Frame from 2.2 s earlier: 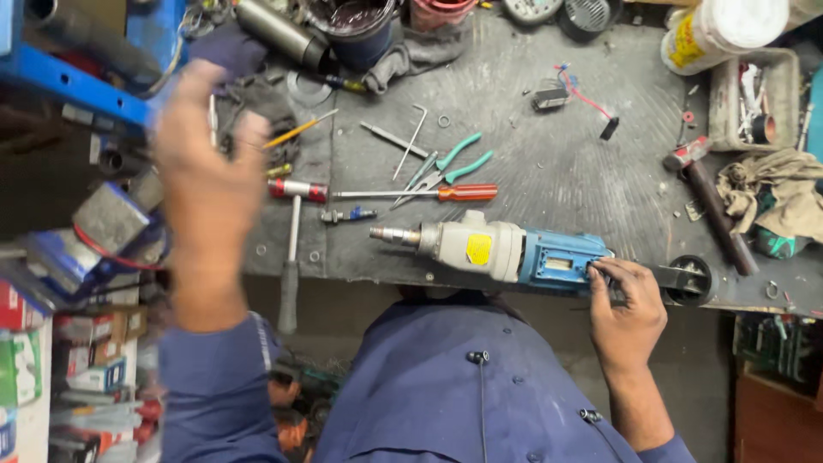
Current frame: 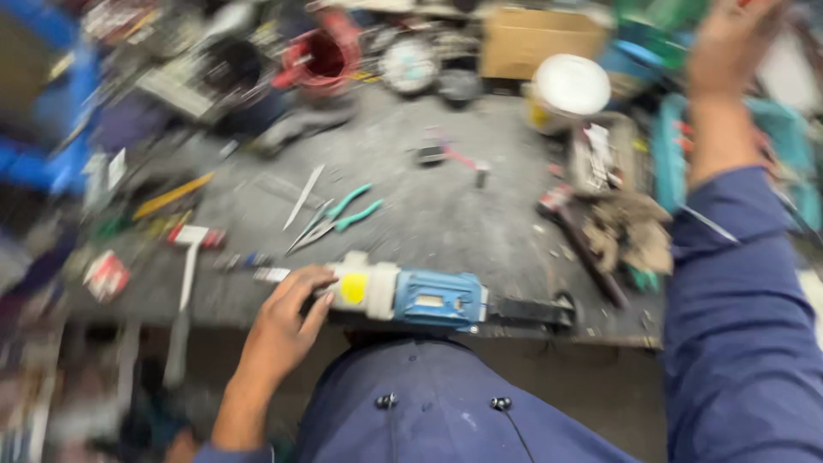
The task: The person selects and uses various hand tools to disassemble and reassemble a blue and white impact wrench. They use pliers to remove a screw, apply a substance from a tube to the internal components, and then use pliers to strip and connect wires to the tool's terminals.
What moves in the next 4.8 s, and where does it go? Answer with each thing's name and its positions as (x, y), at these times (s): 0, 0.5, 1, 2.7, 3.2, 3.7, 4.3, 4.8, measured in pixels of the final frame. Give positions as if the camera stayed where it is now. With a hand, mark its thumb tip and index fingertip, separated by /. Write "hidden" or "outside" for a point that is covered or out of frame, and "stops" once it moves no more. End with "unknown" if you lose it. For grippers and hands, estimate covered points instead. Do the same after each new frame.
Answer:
small red-headed mallet with steel handle: (186, 289) (186, 289) (209, 274) (733, 243) stops
green-handled screwdriver with yellow shaft: (161, 201) (161, 201) (161, 201) (234, 95) hidden hidden hidden hidden
heavy hammer with dark brown handle: (579, 244) (579, 244) (579, 244) (579, 244) (579, 244) (579, 244) (616, 267) (719, 261)
beige rag: (628, 231) (628, 231) (628, 231) (628, 231) (628, 231) (639, 274) (781, 306) outside
green cordless drill: (643, 277) (643, 277) (643, 277) (643, 277) (681, 300) (737, 360) outside outside
left hand: (332, 300)/(332, 280) (285, 331)/(270, 310) (206, 264)/(178, 260) (174, 122)/(172, 101) outside (705, 100)/(719, 92) (629, 263)/(641, 256) (753, 274)/(782, 261)

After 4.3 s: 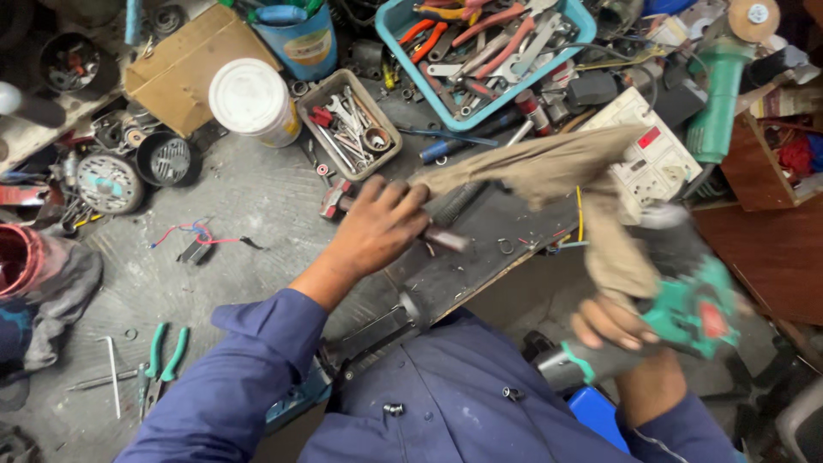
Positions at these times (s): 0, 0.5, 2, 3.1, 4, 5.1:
heavy hammer with dark brown handle: (418, 228) (478, 171) (477, 146) stops
beige rag: (566, 167) (600, 144) (487, 255) (330, 234) (341, 230) (341, 230)
green cordless drill: (688, 309) (683, 288) (442, 246) stops
long silver hex key: (113, 376) (113, 376) (113, 376) (113, 376) (113, 376) (64, 394)
steel punch rod: (100, 381) (100, 381) (100, 381) (100, 381) (100, 381) (89, 430)
left hand: (413, 225)/(418, 213) (493, 179)/(504, 151) (453, 273)/(475, 264) outside/(234, 456) (118, 448)/(106, 436) (83, 421)/(75, 413)
right hand: (690, 306)/(663, 328) (757, 318)/(635, 235) (448, 276)/(453, 209) (288, 294)/(266, 281) (321, 390)/(309, 386) (336, 437)/(330, 432)

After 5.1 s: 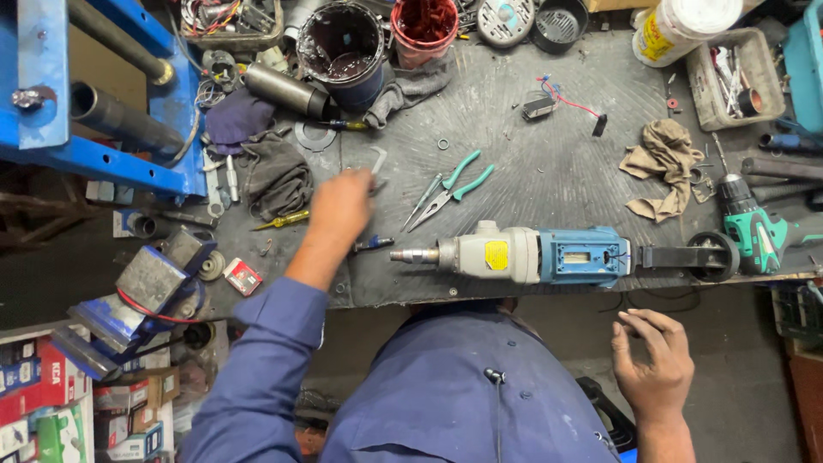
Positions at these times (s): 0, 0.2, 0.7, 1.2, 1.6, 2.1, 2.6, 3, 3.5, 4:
long silver hex key: (378, 162) (325, 196) (240, 167) (366, 216) (326, 174) (270, 117) (437, 158) (312, 143) (427, 153) (578, 167)
steel punch rod: (344, 208) (335, 214) (262, 180) (243, 158) stops
small blue and metal tool: (373, 243) (373, 243) (373, 243) (373, 243) (271, 199) hidden hidden hidden hidden hidden
teal-handled needle-nose pliers: (450, 190) (450, 190) (450, 190) (450, 190) (450, 190) (450, 190) (454, 185) (341, 153) (456, 222) (779, 196)
left hand: (367, 195)/(368, 184) (334, 227)/(326, 205) (253, 176)/(246, 155) (353, 245)/(343, 223) (285, 198)/(278, 197) (303, 161)/(284, 151) (423, 201)/(418, 189) (318, 202)/(309, 195) (413, 224)/(422, 216) (599, 218)/(607, 183)
right hand: (619, 325)/(627, 316) (624, 318)/(631, 312) (611, 290)/(619, 285) (632, 325)/(638, 322) (629, 313)/(637, 312) (622, 301)/(631, 297) (628, 303)/(637, 300) (657, 311)/(665, 306) (631, 277)/(617, 255) (751, 192)/(739, 183)

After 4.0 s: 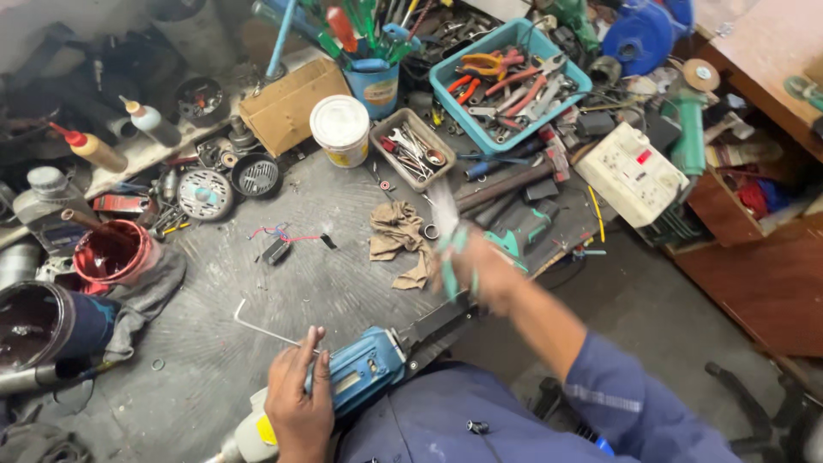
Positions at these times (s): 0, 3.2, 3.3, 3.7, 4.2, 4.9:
blue and white impact wrench: (332, 383) (325, 405) stops
long silver hex key: (270, 332) (286, 363) (287, 363) (262, 352) outside (201, 437)
teal-handled needle-nose pliers: (453, 251) (475, 124) stops
hex key set in blue holder: hidden hidden hidden (250, 174) (324, 344) (312, 380)
red and yellow spray can: hidden hidden hidden (225, 205) (267, 217) (267, 217)
left hand: (327, 353)/(308, 326) (319, 411)/(293, 387) (315, 407)/(298, 384) (279, 394)/(271, 373) outside (158, 436)/(167, 417)

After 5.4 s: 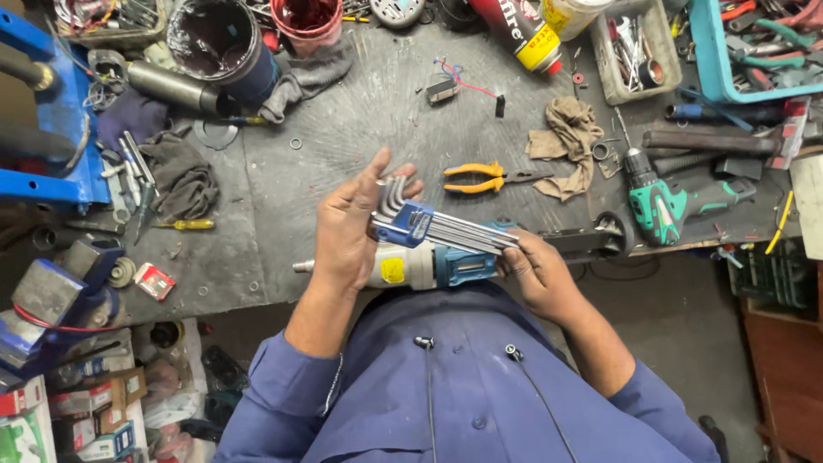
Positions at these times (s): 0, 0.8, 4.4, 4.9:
hex key set in blue holder: (424, 225) (430, 199) hidden hidden
left hand: (369, 178)/(388, 151) (417, 185)/(383, 152) (431, 206)/(417, 191) (429, 199)/(424, 180)
right hand: (506, 249)/(496, 253) (528, 182)/(509, 188) unknown

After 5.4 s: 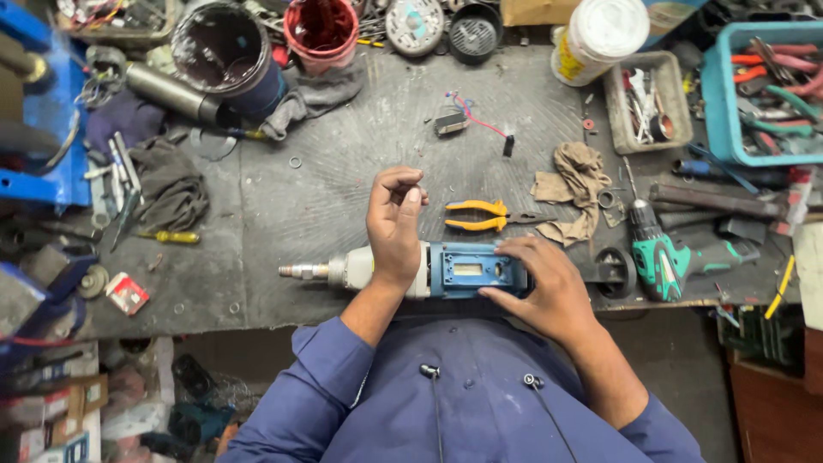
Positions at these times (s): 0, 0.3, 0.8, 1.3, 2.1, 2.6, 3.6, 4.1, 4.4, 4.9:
blue and white impact wrench: (437, 270) (440, 270) (403, 277) (456, 298) (439, 284) (429, 253) (474, 268) (477, 268) (460, 271) (430, 261)
yellow-handled needle-nose pliers: (491, 216) (491, 216) (491, 216) (491, 216) (446, 209) (456, 292) (466, 233) (471, 238) (475, 227) (534, 118)
left hand: (416, 193)/(416, 180) (435, 202)/(435, 187) (498, 289)/(506, 262) (515, 265)/(509, 259) (455, 234)/(440, 217) (472, 315)/(475, 307) (440, 247)/(438, 230) (451, 236)/(442, 230) (450, 223)/(443, 219) (542, 182)/(536, 167)
right hand: (486, 289)/(502, 251) (497, 283)/(514, 270) (513, 286)/(512, 278) (522, 287)/(518, 283) (501, 319)/(520, 265) (489, 298)/(513, 227) (487, 294)/(533, 258) (486, 294)/(533, 248) (492, 289)/(519, 244) (493, 292)/(508, 252)

